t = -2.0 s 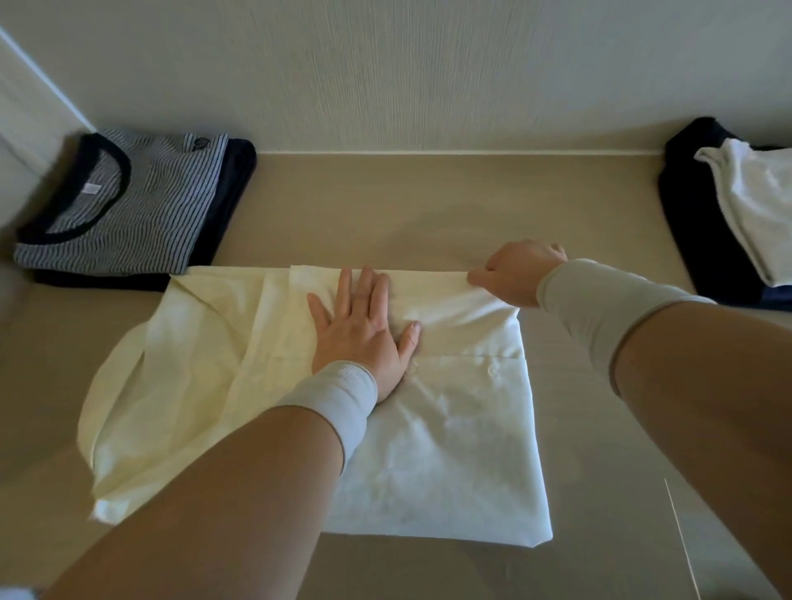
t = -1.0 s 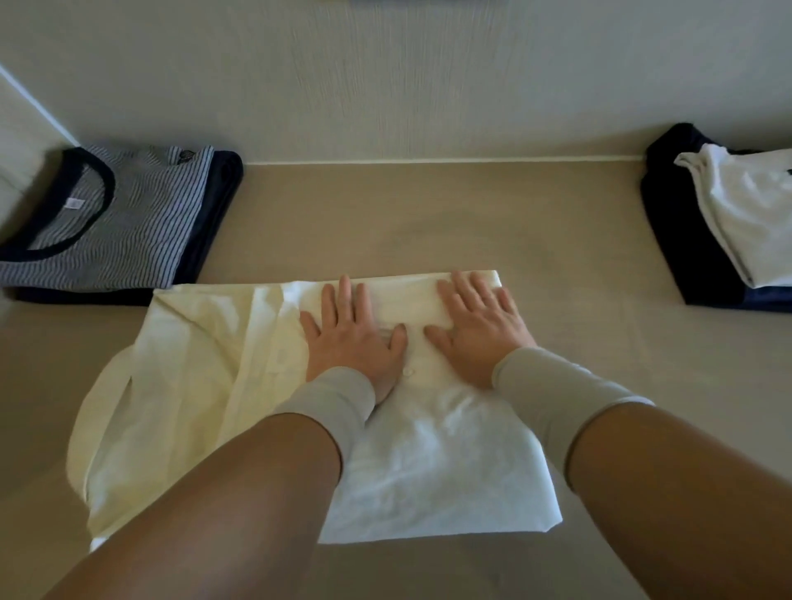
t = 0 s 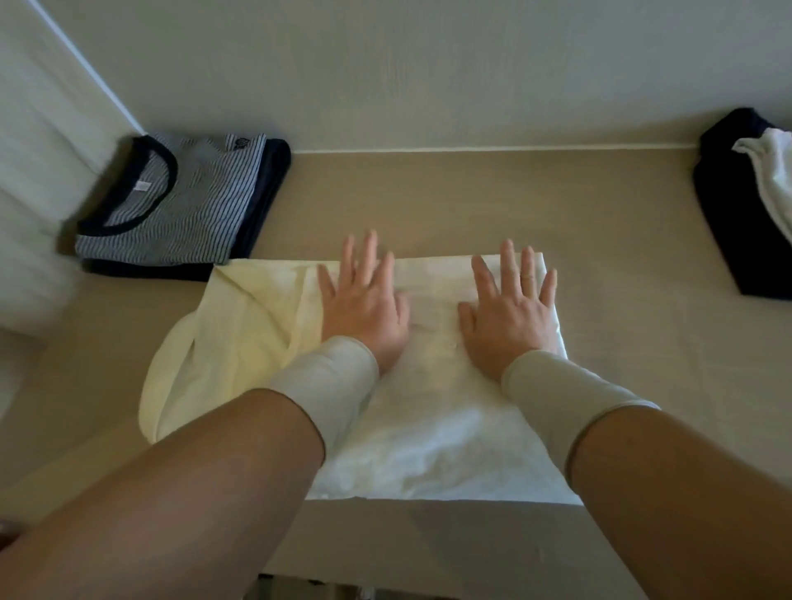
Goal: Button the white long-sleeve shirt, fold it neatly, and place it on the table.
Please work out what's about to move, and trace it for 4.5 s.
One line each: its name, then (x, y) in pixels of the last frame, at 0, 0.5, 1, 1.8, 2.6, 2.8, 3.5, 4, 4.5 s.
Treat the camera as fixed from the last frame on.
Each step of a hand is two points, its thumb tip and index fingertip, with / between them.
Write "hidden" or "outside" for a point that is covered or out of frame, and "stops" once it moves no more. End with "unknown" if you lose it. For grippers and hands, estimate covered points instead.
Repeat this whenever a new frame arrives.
white collared long-sleeve shirt: (365, 377) (363, 376) (354, 388) (354, 386) (366, 387) (365, 382) (405, 384) (311, 404) (270, 386)
left hand: (396, 290)/(384, 250) (423, 395)/(420, 342) (291, 408)/(260, 405) (427, 438)/(430, 386) (446, 469)/(427, 388) (388, 448)/(372, 388) (494, 434)/(445, 342) (247, 314)/(259, 323) (224, 390)/(234, 376)
right hand: (460, 298)/(475, 253) (493, 356)/(507, 318) (500, 465)/(545, 407) (584, 497)/(593, 466) (481, 463)/(512, 400) (500, 465)/(548, 406) (574, 385)/(567, 372) (337, 298)/(341, 287) (296, 361)/(316, 313)

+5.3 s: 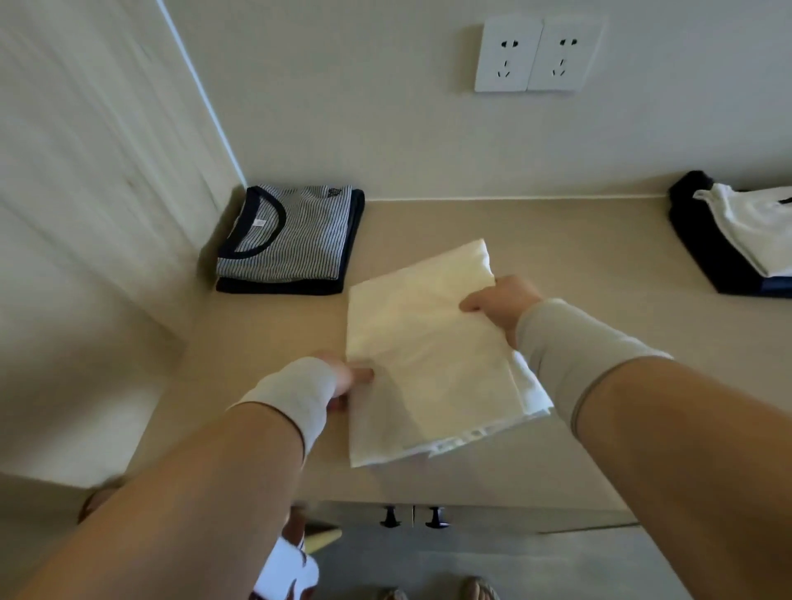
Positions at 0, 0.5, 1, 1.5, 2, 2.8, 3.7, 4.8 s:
white collared long-sleeve shirt: (433, 359) (498, 290) (486, 343) (489, 336) (478, 339) (480, 331) (487, 330) (490, 337)
left hand: (380, 369)/(351, 387) (350, 302)/(350, 314) (390, 332)/(377, 330) (477, 325)/(454, 299) (440, 339)/(402, 310) (499, 350)/(441, 305) (487, 311)/(450, 280) (576, 387)/(583, 355)
right hand: (458, 312)/(470, 304) (490, 340)/(463, 321) (595, 344)/(591, 344) (602, 331)/(593, 320) (460, 300)/(462, 303) (484, 316)/(479, 320) (600, 313)/(590, 324) (567, 296)/(566, 304)

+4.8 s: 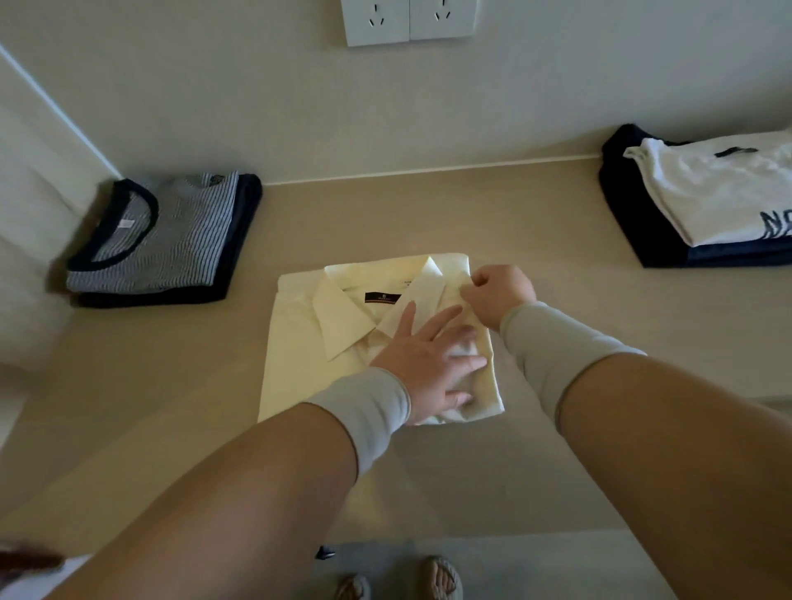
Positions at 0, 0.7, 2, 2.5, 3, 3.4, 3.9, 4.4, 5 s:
white collared long-sleeve shirt: (381, 340) (371, 345) (559, 258) outside outside outside outside outside outside
left hand: (470, 393)/(483, 353) (426, 375)/(419, 322) (408, 202)/(395, 233) (748, 75)/(722, 113) (697, 192)/(669, 210) (688, 205)/(658, 224) (689, 208)/(696, 229) (776, 198)/(706, 168) (720, 192)/(666, 167)
right hand: (467, 286)/(468, 295) (477, 341)/(483, 325) (678, 236)/(678, 243) outside outside outside outside outside outside

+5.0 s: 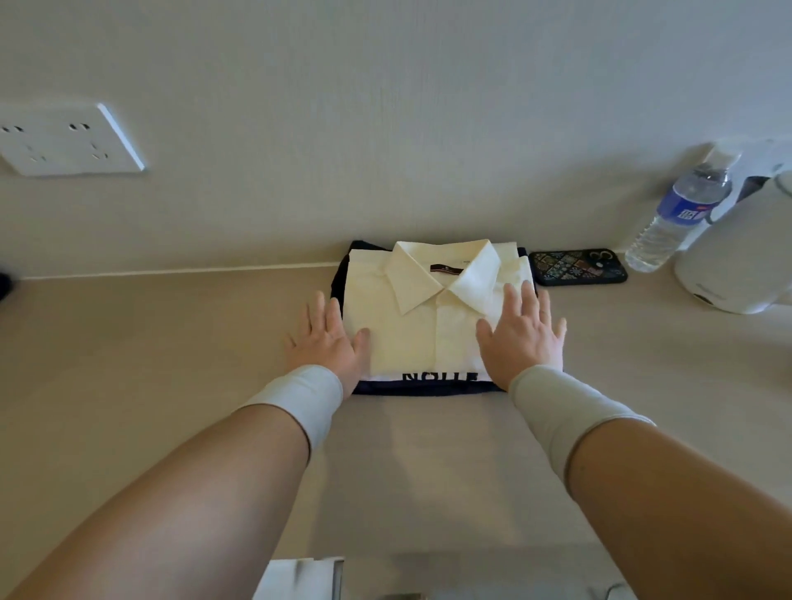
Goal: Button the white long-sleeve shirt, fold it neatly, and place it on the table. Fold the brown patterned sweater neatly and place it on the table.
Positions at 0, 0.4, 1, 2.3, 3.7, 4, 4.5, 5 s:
left hand: (360, 326)/(329, 297) (208, 365)/(187, 316) outside outside outside unknown
right hand: (485, 318)/(510, 283) (283, 343)/(308, 292) outside outside outside outside outside unknown

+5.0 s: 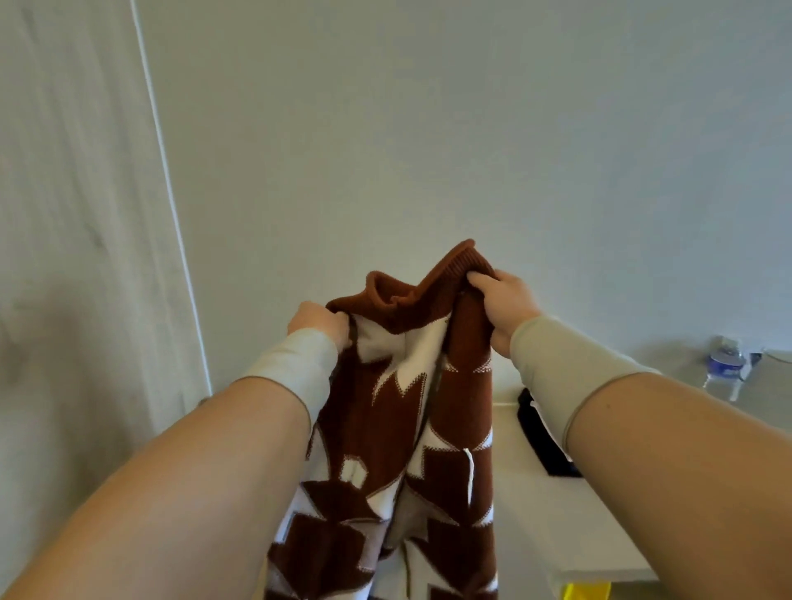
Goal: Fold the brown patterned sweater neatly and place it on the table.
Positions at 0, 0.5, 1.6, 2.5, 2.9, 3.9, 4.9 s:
brown and white patterned sweater: (402, 433) (411, 454) (433, 399) (412, 426) (407, 440) (447, 438) (439, 432)
left hand: (336, 319)/(330, 330) (394, 337)/(398, 346) (314, 265)/(318, 271) (314, 259)/(308, 268) (374, 283)/(370, 282) (439, 355)/(437, 345) (389, 330)/(390, 342)
right hand: (465, 275)/(459, 277) (435, 282)/(418, 304) (554, 256)/(549, 261) (488, 291)/(497, 301) (492, 298)/(482, 295) (471, 284)/(466, 283) (472, 280)/(471, 279)

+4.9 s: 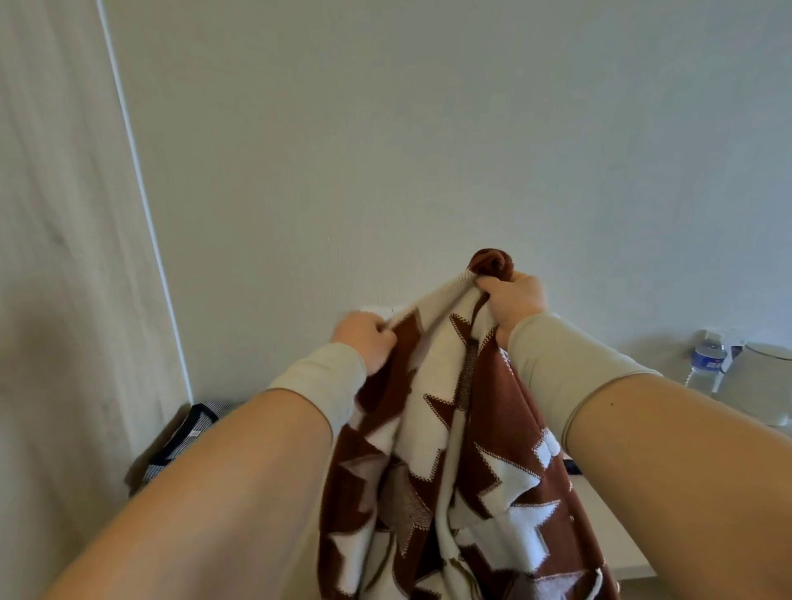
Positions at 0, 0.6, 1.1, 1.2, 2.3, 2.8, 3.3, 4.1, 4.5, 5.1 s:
brown and white patterned sweater: (445, 445) (409, 491) (417, 525) (429, 528) (418, 524) (384, 520) (391, 504) (367, 491) (371, 506) (375, 536)
left hand: (386, 334)/(387, 347) (302, 338)/(302, 335) (288, 363)/(294, 373) (293, 363)/(303, 368) (311, 349)/(293, 341) (368, 481)/(356, 454) (371, 449)/(365, 436) (230, 406)/(216, 401) (280, 536)/(274, 550) (259, 509)/(245, 516)
right hand: (474, 280)/(474, 279) (499, 385)/(501, 340) (521, 393)/(510, 402) (538, 379)/(526, 385) (475, 335)/(474, 315) (388, 476)/(400, 456) (393, 445)/(411, 430) (325, 484)/(338, 477) (315, 524)/(329, 526) (344, 567)/(345, 568)

